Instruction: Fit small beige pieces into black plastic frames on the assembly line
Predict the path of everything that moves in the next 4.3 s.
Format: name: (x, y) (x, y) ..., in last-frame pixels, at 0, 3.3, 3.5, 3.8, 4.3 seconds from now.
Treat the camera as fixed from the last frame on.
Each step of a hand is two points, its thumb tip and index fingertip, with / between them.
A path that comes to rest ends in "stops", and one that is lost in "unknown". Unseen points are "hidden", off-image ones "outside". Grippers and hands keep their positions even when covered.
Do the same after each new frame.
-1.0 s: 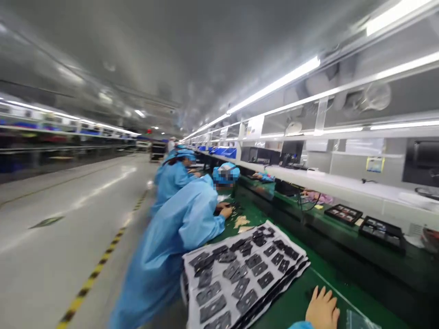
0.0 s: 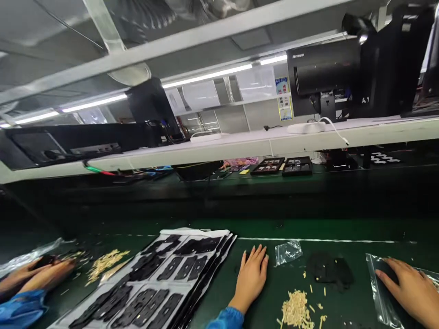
left hand: (265, 258)/(267, 249) (277, 257)/(277, 247) (275, 254)/(276, 245) stops

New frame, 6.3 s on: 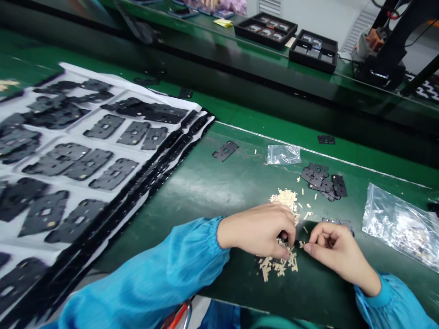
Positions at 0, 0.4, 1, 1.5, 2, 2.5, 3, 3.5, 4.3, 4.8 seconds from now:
small beige adhesive-backed piece: (302, 245) (304, 244) (310, 238) (307, 234) (310, 228) (311, 229) (308, 231) (309, 233) (308, 232) (306, 237)
left hand: (291, 258)/(291, 251) (292, 262)/(287, 259) (308, 241)/(309, 244) (307, 232)/(307, 241) (306, 225)/(310, 230) (305, 226)/(311, 232) (296, 216)/(294, 223) (307, 238)/(308, 241) (300, 236)/(304, 242) (296, 241)/(300, 247)
right hand: (303, 246)/(311, 250) (304, 247)/(313, 248) (307, 241)/(314, 244) (306, 238)/(307, 242) (311, 231)/(308, 238) (312, 231)/(309, 239) (312, 234)/(309, 240) (311, 234)/(311, 243) (311, 235)/(306, 236) (314, 231)/(309, 237)

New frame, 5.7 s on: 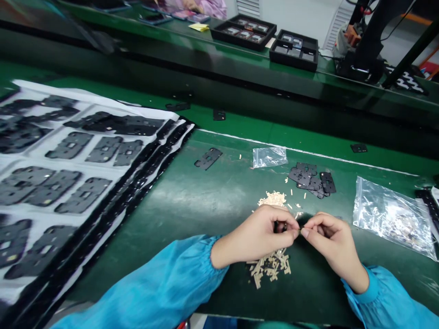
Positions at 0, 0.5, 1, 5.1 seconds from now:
small beige adhesive-backed piece: (300, 231) (301, 231) (298, 235) (315, 233)
black plastic frame: (219, 115) (219, 115) (219, 115) (264, 126)
left hand: (296, 236)/(299, 241) (297, 237)/(300, 239) (291, 236)/(294, 246) (266, 119)/(262, 115)
right hand: (302, 231)/(302, 235) (302, 229)/(303, 234) (297, 237)/(299, 238) (315, 233)/(320, 242)

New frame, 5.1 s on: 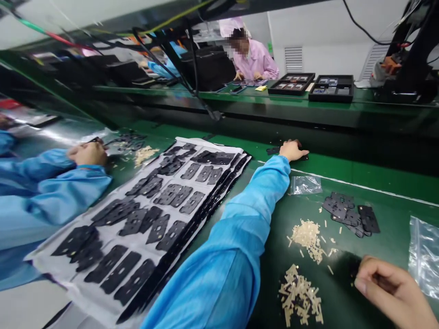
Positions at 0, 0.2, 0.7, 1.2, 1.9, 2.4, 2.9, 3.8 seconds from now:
small beige adhesive-backed piece: (354, 276) (355, 275) hidden hidden hidden (359, 257) (356, 255) (353, 264)
black plastic frame: (302, 154) (304, 156) (354, 252) (350, 259) (342, 251) (337, 246) (350, 267) (336, 245)
left hand: (304, 147)/(301, 144) (310, 148)/(307, 146) (353, 240)/(341, 232) (347, 262)/(346, 265) (339, 244)/(339, 226) (340, 241)/(336, 236) (349, 270)/(338, 268) (341, 248)/(334, 227)
right hand: (355, 276)/(362, 291) (356, 277)/(362, 290) (363, 254)/(370, 238) (362, 259)/(369, 243) (355, 260)/(362, 245) (362, 254)/(362, 250) (359, 256)/(364, 249) (356, 262)/(358, 269)

